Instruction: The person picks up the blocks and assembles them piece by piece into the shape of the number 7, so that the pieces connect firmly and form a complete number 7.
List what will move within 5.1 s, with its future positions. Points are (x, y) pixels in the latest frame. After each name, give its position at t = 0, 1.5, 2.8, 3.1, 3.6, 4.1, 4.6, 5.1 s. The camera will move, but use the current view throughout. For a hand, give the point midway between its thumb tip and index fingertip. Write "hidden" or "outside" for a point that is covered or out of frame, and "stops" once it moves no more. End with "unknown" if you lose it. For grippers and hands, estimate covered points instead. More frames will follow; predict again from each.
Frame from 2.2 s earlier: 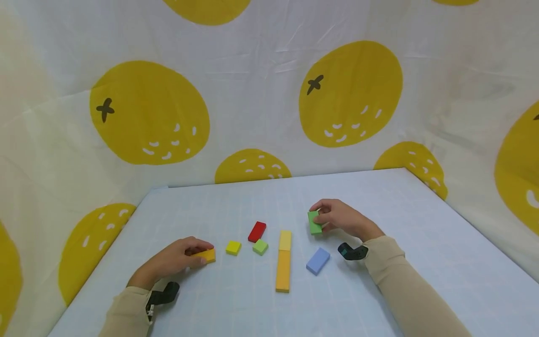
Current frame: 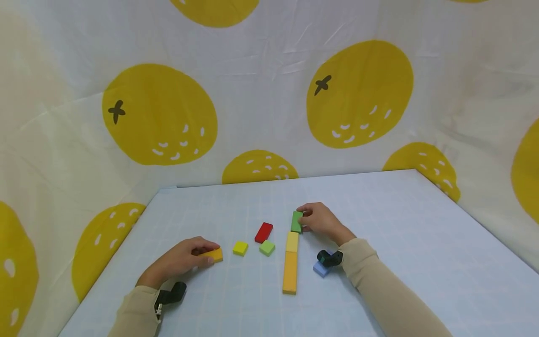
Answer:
right hand: (297, 218) (295, 220) (297, 223) (297, 223) (296, 223) (297, 221) (306, 225) (315, 238)

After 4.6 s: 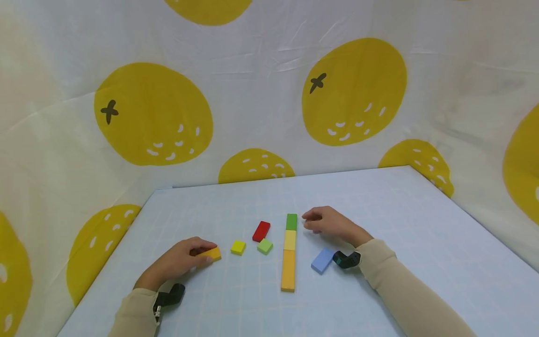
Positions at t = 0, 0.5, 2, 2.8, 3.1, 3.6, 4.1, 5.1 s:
blue rectangular block: (323, 260) (323, 260) (323, 260) (322, 254) (320, 253) (315, 234) (308, 214) (301, 200)
right hand: (303, 223) (312, 236) (322, 260) (318, 257) (315, 254) (309, 231) (305, 212) (302, 195)

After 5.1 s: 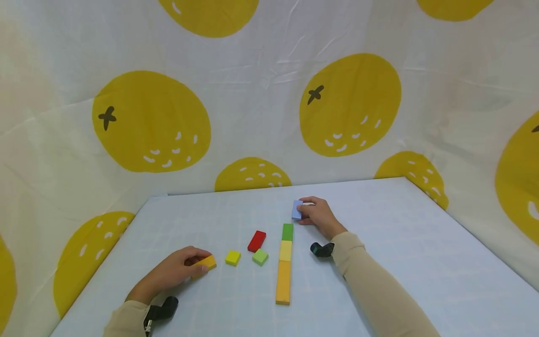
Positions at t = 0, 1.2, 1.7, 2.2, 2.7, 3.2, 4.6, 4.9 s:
blue rectangular block: (297, 210) (292, 213) (291, 213) (290, 214) stops
right hand: (298, 205) (293, 207) (292, 209) (291, 209) (291, 210) stops

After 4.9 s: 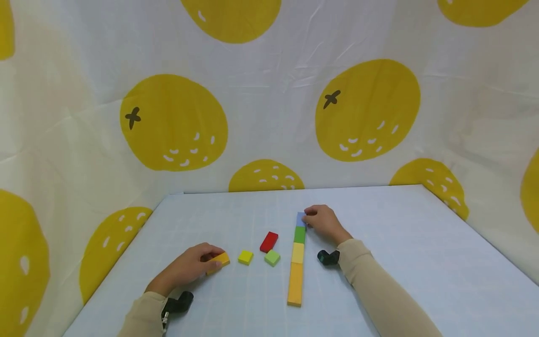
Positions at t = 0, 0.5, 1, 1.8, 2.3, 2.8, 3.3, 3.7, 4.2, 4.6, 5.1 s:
small light green square block: (272, 257) (272, 257) (272, 257) (272, 257) (272, 257) (271, 259) (271, 259) (272, 259) (270, 260) (273, 244) (285, 219)
right hand: (303, 217) (305, 215) (298, 215) (269, 246) (269, 255) (269, 260) (270, 262) (271, 262) (269, 261) (272, 243) (284, 217)

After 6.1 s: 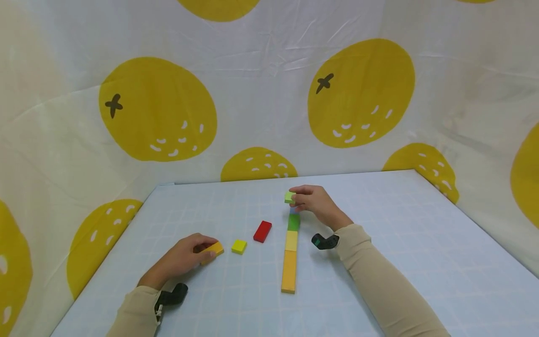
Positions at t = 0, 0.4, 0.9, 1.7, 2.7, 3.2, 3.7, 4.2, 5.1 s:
small light green square block: (290, 198) (293, 195) (297, 193) (302, 191) (294, 194) stops
right hand: (290, 195) (293, 195) (297, 193) (303, 192) (295, 194) (294, 194) (294, 195) (294, 196) (297, 193)

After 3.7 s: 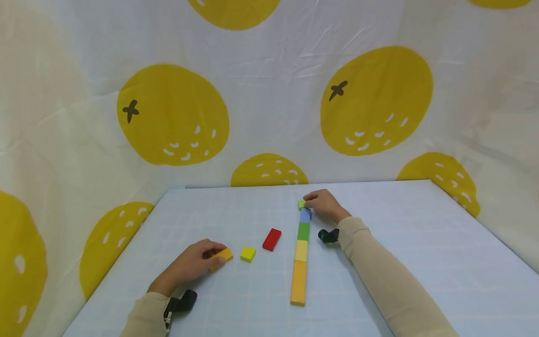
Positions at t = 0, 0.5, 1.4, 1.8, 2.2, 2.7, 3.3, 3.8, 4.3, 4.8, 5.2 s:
long orange block: (221, 257) (220, 258) (221, 258) (220, 258) (221, 257) (222, 251) (239, 229) (253, 218) (262, 213) (276, 210) (282, 209)
left hand: (223, 256) (223, 257) (222, 256) (222, 256) (222, 256) (222, 250) (240, 226) (254, 215) (263, 210) (277, 209) (282, 208)
right hand: (304, 203) (305, 203) (308, 200) (312, 204) (317, 208) (338, 218) (353, 224) (360, 230) (358, 233) stops

